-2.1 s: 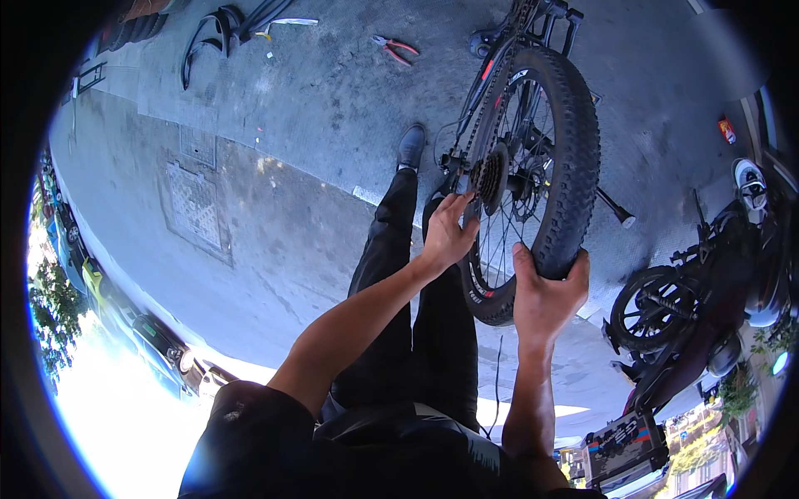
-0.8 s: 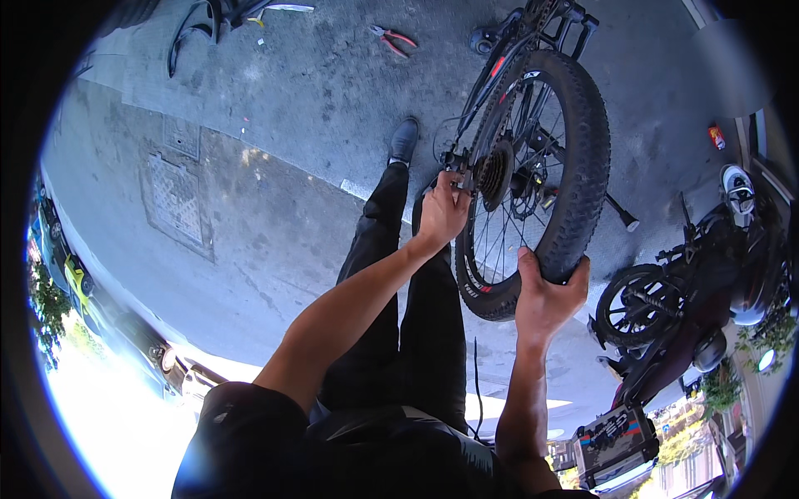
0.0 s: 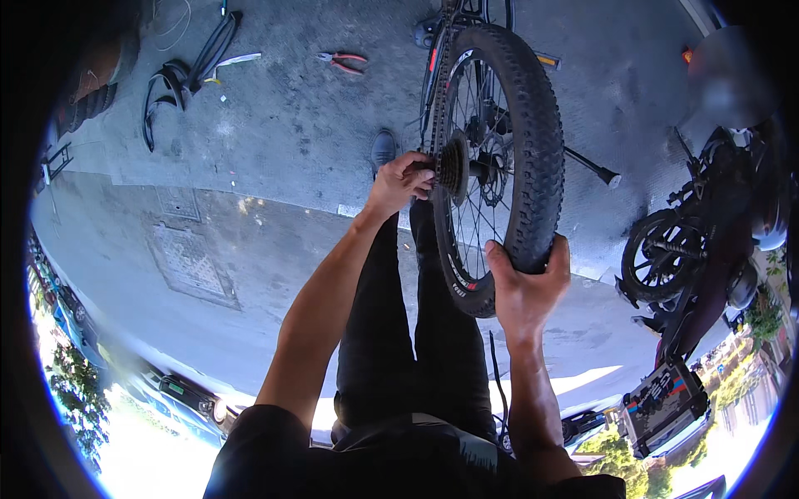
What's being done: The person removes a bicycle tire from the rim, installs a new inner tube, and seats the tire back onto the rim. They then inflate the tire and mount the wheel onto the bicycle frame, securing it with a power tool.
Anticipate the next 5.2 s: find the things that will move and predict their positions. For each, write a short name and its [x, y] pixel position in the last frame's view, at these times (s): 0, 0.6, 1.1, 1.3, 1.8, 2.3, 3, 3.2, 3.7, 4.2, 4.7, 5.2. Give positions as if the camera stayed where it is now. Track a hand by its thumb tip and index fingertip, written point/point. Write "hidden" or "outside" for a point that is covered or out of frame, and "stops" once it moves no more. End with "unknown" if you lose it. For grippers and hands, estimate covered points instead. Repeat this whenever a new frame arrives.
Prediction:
black bicycle wheel with knobby tire: [497, 170] [497, 169] [502, 154] [505, 155] [501, 153] [493, 162] [480, 159] stops
left hand: [429, 172]/[431, 162] [421, 172]/[416, 164] [431, 196]/[433, 187] [517, 220]/[483, 168] [530, 227]/[487, 169] [446, 203]/[431, 182] [454, 218]/[443, 193] [457, 232]/[449, 213] [451, 225]/[437, 205] [433, 191]/[408, 166] [426, 182]/[421, 168] [422, 164]/[415, 175]
right hand: [489, 245]/[526, 253] [486, 246]/[524, 243] [475, 249]/[519, 230] [465, 252]/[511, 225] [477, 263]/[513, 215] [500, 253]/[512, 225] [514, 259]/[531, 218] [505, 255]/[523, 217] [507, 252]/[525, 217] [505, 250]/[526, 216] [503, 251]/[525, 217] [497, 250]/[518, 222]

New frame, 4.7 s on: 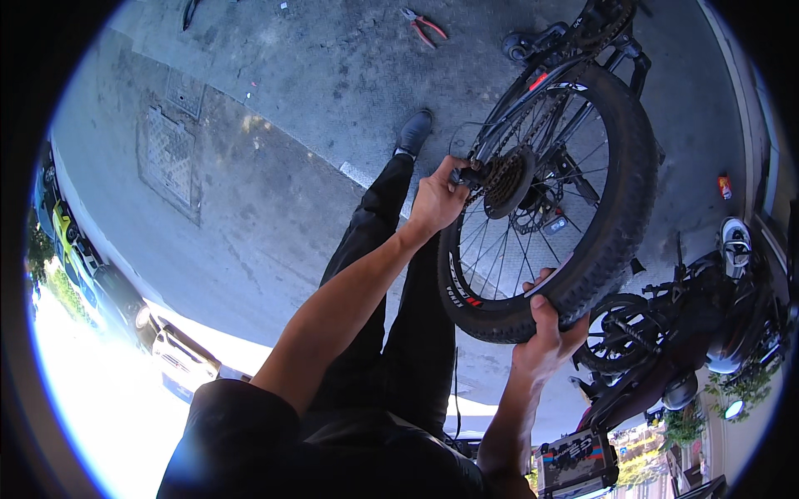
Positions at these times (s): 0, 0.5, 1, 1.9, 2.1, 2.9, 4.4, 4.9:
black bicycle wheel with knobby tire: [546, 200] [550, 200] [535, 181] [536, 176] [535, 174] [528, 176] [501, 157] [504, 156]
black rear derailleur: [463, 177] [461, 172] [465, 177] [464, 171] [463, 168] [456, 157] hidden hidden
left hand: [464, 187]/[464, 171] [462, 166]/[448, 171] [466, 166]/[464, 176] [469, 168]/[462, 178] [469, 165]/[458, 178] [453, 144]/[454, 152] [439, 126]/[449, 130] [440, 135]/[447, 131]
right hand: [538, 297]/[561, 271] [527, 291]/[551, 272] [485, 271]/[507, 257] [482, 270]/[505, 258] [481, 267]/[502, 258] [452, 263]/[472, 256] [443, 260]/[473, 243] [446, 265]/[476, 246]

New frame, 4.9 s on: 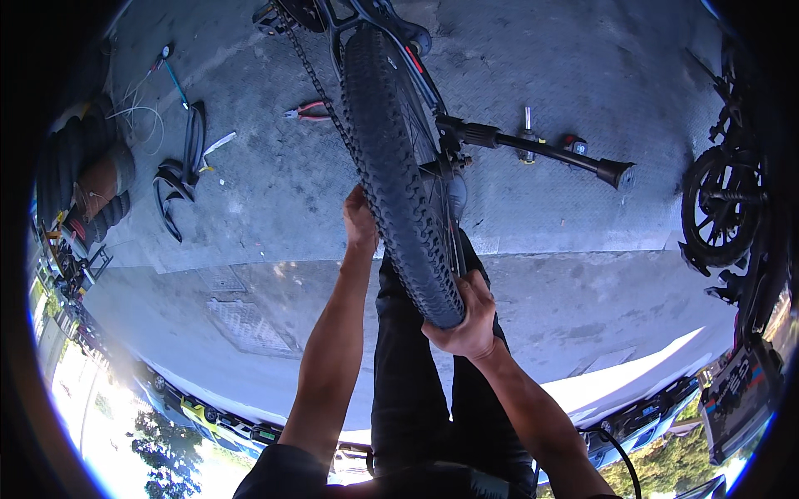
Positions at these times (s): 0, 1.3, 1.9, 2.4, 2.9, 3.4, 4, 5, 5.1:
black bicycle wheel with knobby tire: [399, 175] [407, 168] [407, 173] [401, 203] stops
left hand: [375, 189]/[380, 179] [381, 201]/[383, 186] [383, 190]/[387, 181] [353, 182]/[369, 174] [353, 176]/[359, 166] [285, 254]/[257, 213] [323, 97]/[271, 81] [281, 96]/[255, 83] [282, 96]/[255, 83]
right hand: [430, 314]/[445, 278] [434, 312]/[448, 283] [439, 306]/[453, 280] [480, 158]/[475, 159] [461, 127]/[471, 153] [520, 109]/[532, 111] [539, 146]/[538, 123] [514, 150]/[505, 139] [515, 149]/[505, 138]

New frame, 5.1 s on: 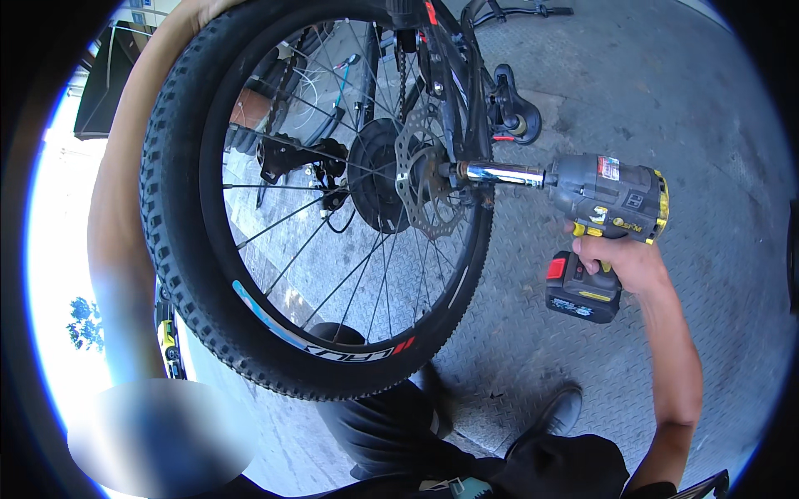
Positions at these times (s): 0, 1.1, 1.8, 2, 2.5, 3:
gray and yellow cordless impact wrench: [602, 218] [602, 196] [603, 195] [634, 202] [655, 324] [386, 289]
left hand: outside outside/[299, 2] outside outside [269, 54]/[279, 52] [396, 223]/[416, 245]
right hand: [577, 245]/[569, 226] [577, 221]/[580, 197] [585, 223]/[587, 191] [618, 230]/[616, 194] [607, 361]/[613, 333] [405, 330]/[420, 277]

